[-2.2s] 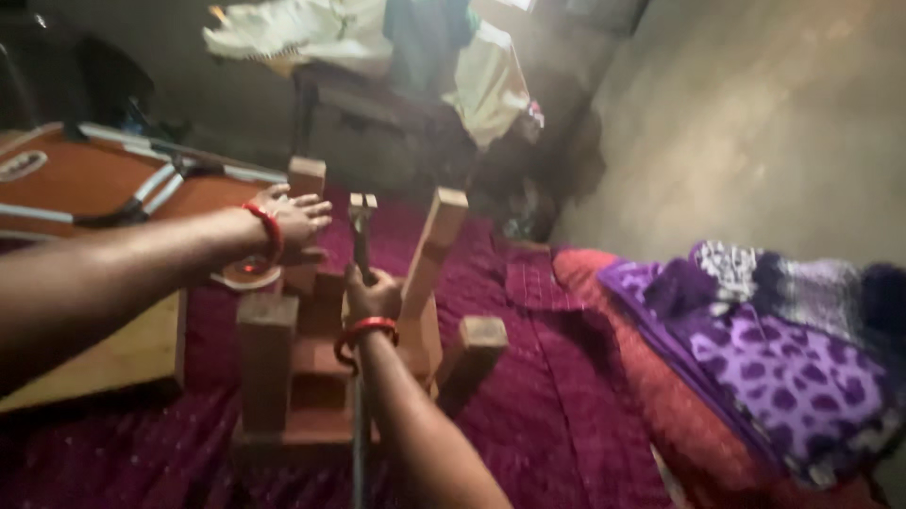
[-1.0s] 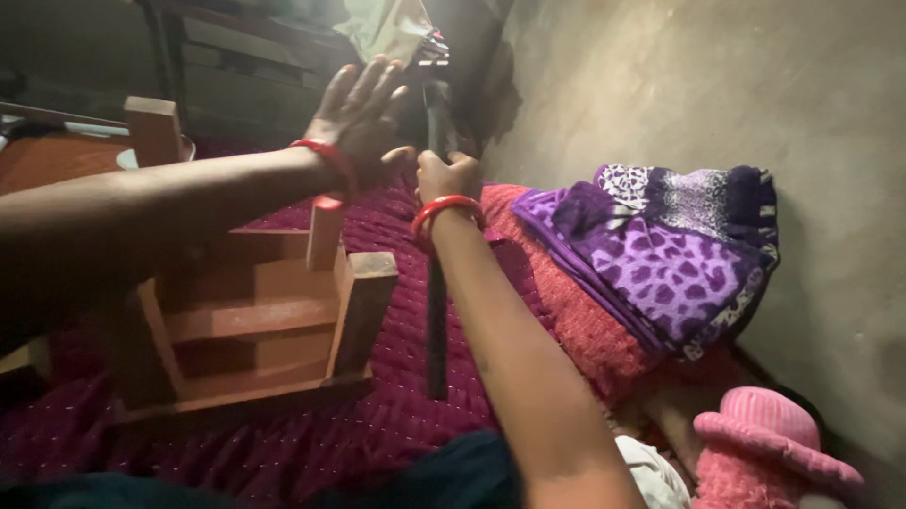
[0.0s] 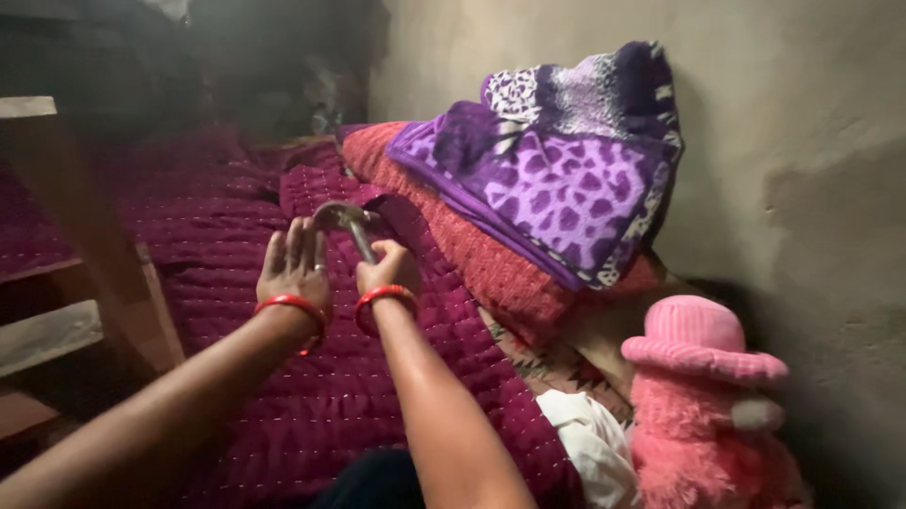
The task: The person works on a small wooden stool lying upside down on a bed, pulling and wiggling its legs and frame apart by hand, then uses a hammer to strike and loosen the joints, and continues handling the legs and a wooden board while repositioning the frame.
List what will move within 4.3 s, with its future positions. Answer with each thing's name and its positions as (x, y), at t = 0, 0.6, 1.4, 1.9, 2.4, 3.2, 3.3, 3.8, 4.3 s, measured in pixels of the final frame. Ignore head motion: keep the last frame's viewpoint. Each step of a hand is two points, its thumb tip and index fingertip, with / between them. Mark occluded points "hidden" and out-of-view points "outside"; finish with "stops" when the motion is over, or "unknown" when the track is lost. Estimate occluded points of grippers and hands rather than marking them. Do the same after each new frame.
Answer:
claw hammer with long metal handle: (389, 304) (383, 343) hidden hidden (349, 378) stops
left hand: (314, 274)/(314, 228) (316, 309)/(311, 266) (317, 268)/(300, 227) (242, 195)/(214, 133) outside outside outside outside outside
right hand: (364, 266)/(370, 252) (343, 309)/(349, 293) (326, 262)/(347, 229) (247, 173)/(306, 143) outside/(8, 151) outside outside outside outside/(23, 301)

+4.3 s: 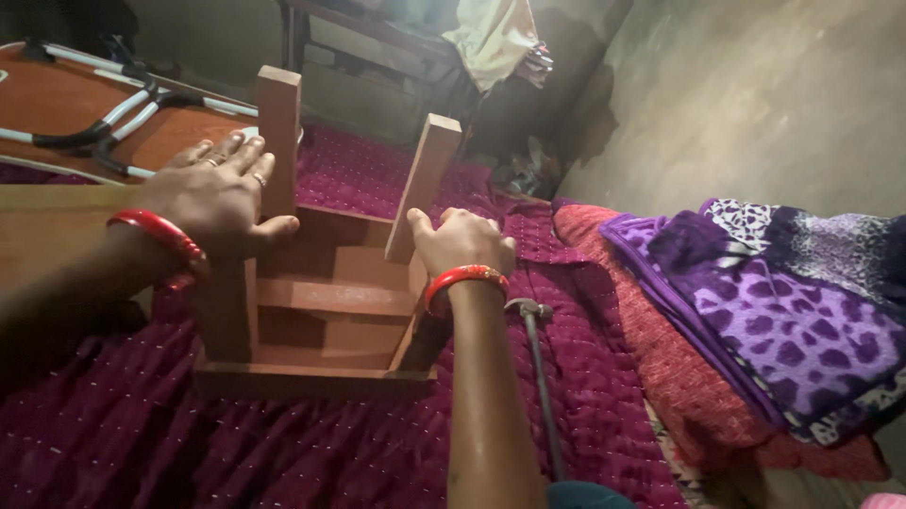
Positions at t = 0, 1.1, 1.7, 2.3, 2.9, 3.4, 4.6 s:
left hand: (292, 224)/(264, 155) (291, 240)/(276, 169) (225, 245)/(257, 200) (251, 229)/(269, 195) (244, 193)/(266, 189) (247, 194)/(269, 192) (242, 250)/(270, 205)
right hand: (417, 214)/(446, 228) (404, 251)/(429, 255) (222, 239)/(220, 187) (216, 273)/(262, 212) (237, 306)/(266, 248) (224, 349)/(257, 296) (276, 304)/(265, 253)

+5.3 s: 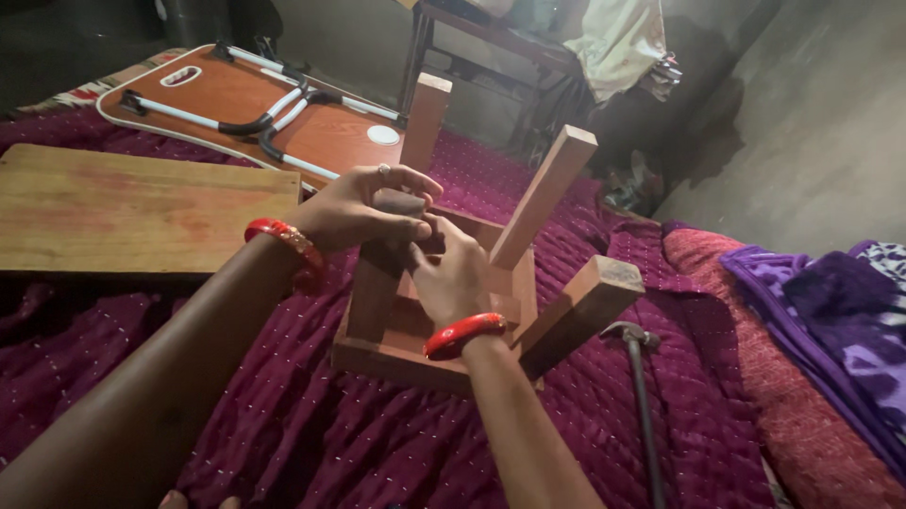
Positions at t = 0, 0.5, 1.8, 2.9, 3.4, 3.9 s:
left hand: (421, 231)/(432, 196) (424, 234)/(432, 200) (423, 199)/(433, 185) (372, 162)/(406, 176) (382, 227)/(398, 246) (379, 172)/(401, 221)
right hand: (408, 251)/(416, 228) (411, 250)/(411, 233) (409, 214)/(404, 197) (412, 202)/(409, 193) (409, 207)/(404, 193) (407, 203)/(410, 185)

